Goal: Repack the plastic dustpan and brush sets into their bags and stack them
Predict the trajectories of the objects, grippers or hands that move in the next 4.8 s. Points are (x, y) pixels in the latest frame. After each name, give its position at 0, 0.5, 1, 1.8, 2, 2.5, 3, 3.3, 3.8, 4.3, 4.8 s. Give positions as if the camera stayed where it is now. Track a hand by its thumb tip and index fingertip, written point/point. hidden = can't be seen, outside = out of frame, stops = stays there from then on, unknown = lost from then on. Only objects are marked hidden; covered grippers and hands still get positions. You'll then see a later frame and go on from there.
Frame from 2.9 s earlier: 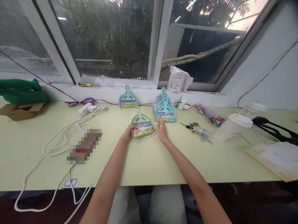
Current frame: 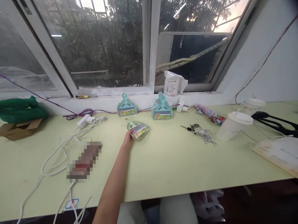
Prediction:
green plastic dustpan: (138, 129) (139, 130) (140, 128) (146, 130) (146, 129) (153, 129) (149, 134) (147, 142) (155, 131) (144, 131) (147, 138)
green hand brush with grey bristles: (138, 128) (139, 130) (140, 128) (146, 129) (146, 128) (153, 129) (149, 133) (147, 141) (155, 130) (144, 132) (146, 140)
colourful paper label: (140, 132) (140, 134) (143, 134) (149, 136) (149, 136) (155, 135) (152, 138) (151, 144) (158, 134) (162, 134) (180, 130)
clear plastic bag: (139, 131) (140, 132) (141, 130) (147, 132) (148, 131) (153, 130) (147, 132) (137, 136) (107, 129) stops
left hand: (134, 131)/(134, 129) (134, 131)/(134, 130) (136, 131)/(136, 128) (142, 133)/(142, 129) (143, 134)/(140, 127) (143, 131)/(145, 132) (132, 128)/(135, 128) (135, 131)/(136, 131) (98, 123)/(87, 122) (136, 128)/(138, 129) (141, 132)/(143, 135)

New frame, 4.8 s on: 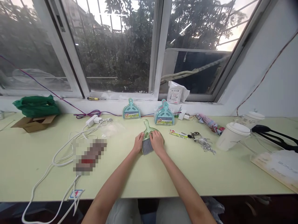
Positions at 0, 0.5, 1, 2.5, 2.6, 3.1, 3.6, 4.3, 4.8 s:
green plastic dustpan: (149, 139) (148, 136) (137, 135) (153, 138) (152, 137) (144, 131) (140, 129) (142, 128) (145, 131)
green hand brush with grey bristles: (148, 141) (146, 137) (163, 146) (154, 139) (153, 139) (144, 132) (142, 130) (143, 128) (145, 130)
colourful paper label: (178, 134) (178, 134) (178, 134) (178, 134) (178, 134) (178, 134) (162, 132) (148, 130) (148, 133)
left hand: (144, 132)/(145, 136) (144, 134)/(146, 129) (129, 133)/(129, 133) (145, 136)/(146, 138) (145, 135)/(146, 135) (142, 132)/(140, 130) (139, 132)/(137, 129) (142, 134)/(140, 130) (143, 135)/(141, 132)
right hand: (151, 134)/(150, 134) (152, 131)/(150, 133) (164, 135)/(164, 138) (148, 135)/(149, 136) (149, 135)/(149, 135) (165, 129)/(168, 126) (159, 135)/(159, 133) (141, 137)/(141, 131) (150, 133)/(152, 130)

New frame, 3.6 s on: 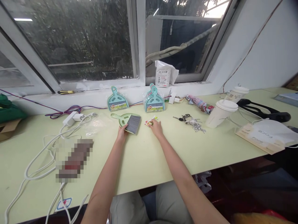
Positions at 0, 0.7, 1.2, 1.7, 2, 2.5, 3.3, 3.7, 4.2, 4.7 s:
green plastic dustpan: (129, 121) (130, 120) (134, 123) (134, 124) (136, 121) (138, 128) (133, 129) (132, 123) (135, 121) (135, 119)
green hand brush with grey bristles: (130, 122) (131, 120) (134, 122) (134, 123) (136, 121) (138, 128) (133, 129) (132, 122) (134, 120) (135, 118)
colourful paper label: (152, 121) (135, 122) (136, 126) (135, 127) (137, 125) (140, 130) (135, 130) (133, 127) (135, 125) (136, 123)
clear plastic bag: (98, 124) (98, 124) (98, 124) (98, 124) (113, 122) (119, 122) (115, 123) (117, 111) (124, 115) (129, 116)
right hand: (150, 124)/(149, 122) (130, 130)/(130, 124) (139, 125)/(141, 121) (138, 127)/(141, 124) (141, 126)/(143, 123) (144, 129)/(144, 125) (138, 130)/(140, 126) (136, 127)/(138, 125) (138, 125)/(140, 123) (138, 124)/(141, 121)

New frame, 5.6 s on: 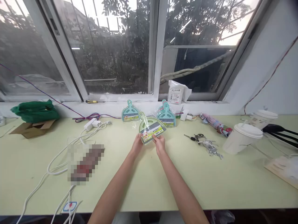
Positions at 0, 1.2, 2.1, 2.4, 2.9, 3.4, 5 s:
green plastic dustpan: (151, 128) (139, 133) (145, 137) (148, 133) (134, 122) (130, 114) (130, 114)
green hand brush with grey bristles: (151, 128) (139, 132) (145, 137) (148, 132) (134, 122) (130, 114) (130, 114)
colourful paper label: (153, 133) (141, 137) (146, 140) (148, 137) (134, 126) (130, 119) (130, 119)
clear plastic bag: (149, 126) (140, 135) (145, 139) (148, 134) (134, 123) (130, 115) (130, 115)
blue plastic dustpan: (166, 116) (166, 116) (166, 116) (166, 116) (166, 116) (166, 116) (165, 125)
blue hand brush: (166, 116) (166, 116) (166, 116) (166, 116) (166, 116) (166, 116) (165, 125)
colourful paper label: (168, 124) (168, 124) (168, 124) (168, 124) (168, 124) (168, 124) (166, 133)
clear plastic bag: (166, 118) (166, 118) (166, 118) (166, 118) (166, 118) (166, 118) (165, 127)
left hand: (143, 134)/(145, 132) (135, 135)/(136, 134) (140, 140)/(143, 138) (144, 141)/(139, 133) (128, 130)/(127, 125) (125, 121)/(121, 117) unknown
right hand: (152, 134)/(155, 134) (152, 139)/(149, 138) (154, 139)/(158, 133) (156, 138)/(162, 131) (140, 127)/(143, 125) (136, 119)/(140, 113) (172, 133)/(177, 129)

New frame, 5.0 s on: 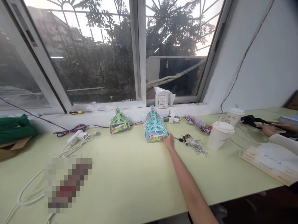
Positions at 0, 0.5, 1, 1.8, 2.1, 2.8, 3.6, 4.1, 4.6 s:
blue plastic dustpan: (156, 130) (156, 131) (161, 131) (177, 131) (177, 132) (174, 134) (134, 137) (138, 142) (144, 137)
blue hand brush: (156, 130) (156, 131) (161, 131) (177, 131) (177, 132) (174, 134) (134, 137) (138, 142) (144, 137)
colourful paper label: (156, 138) (156, 138) (161, 138) (177, 138) (177, 140) (175, 141) (138, 143) (142, 147) (148, 142)
clear plastic bag: (156, 131) (156, 132) (161, 133) (178, 132) (177, 132) (175, 134) (134, 140) (135, 143) (94, 143)
right hand: (162, 137)/(166, 133) (163, 138)/(167, 133) (167, 138)/(172, 134) (184, 139)/(186, 136) (183, 139)/(185, 135) (182, 140)/(185, 134) (142, 144)/(142, 144) (143, 146)/(147, 143) (151, 142)/(152, 139)

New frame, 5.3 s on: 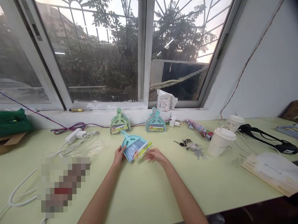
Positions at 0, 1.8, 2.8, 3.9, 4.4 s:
blue plastic dustpan: (133, 146) hidden (127, 152) (144, 159) (143, 157)
blue hand brush: (133, 146) (134, 148) (167, 152) (143, 160) (142, 159)
colourful paper label: (143, 151) (193, 151) stops
right hand: (147, 150)/(147, 153) (135, 141)/(137, 142) (161, 146)/(163, 143) (140, 152)/(138, 148) (137, 153)/(135, 149)

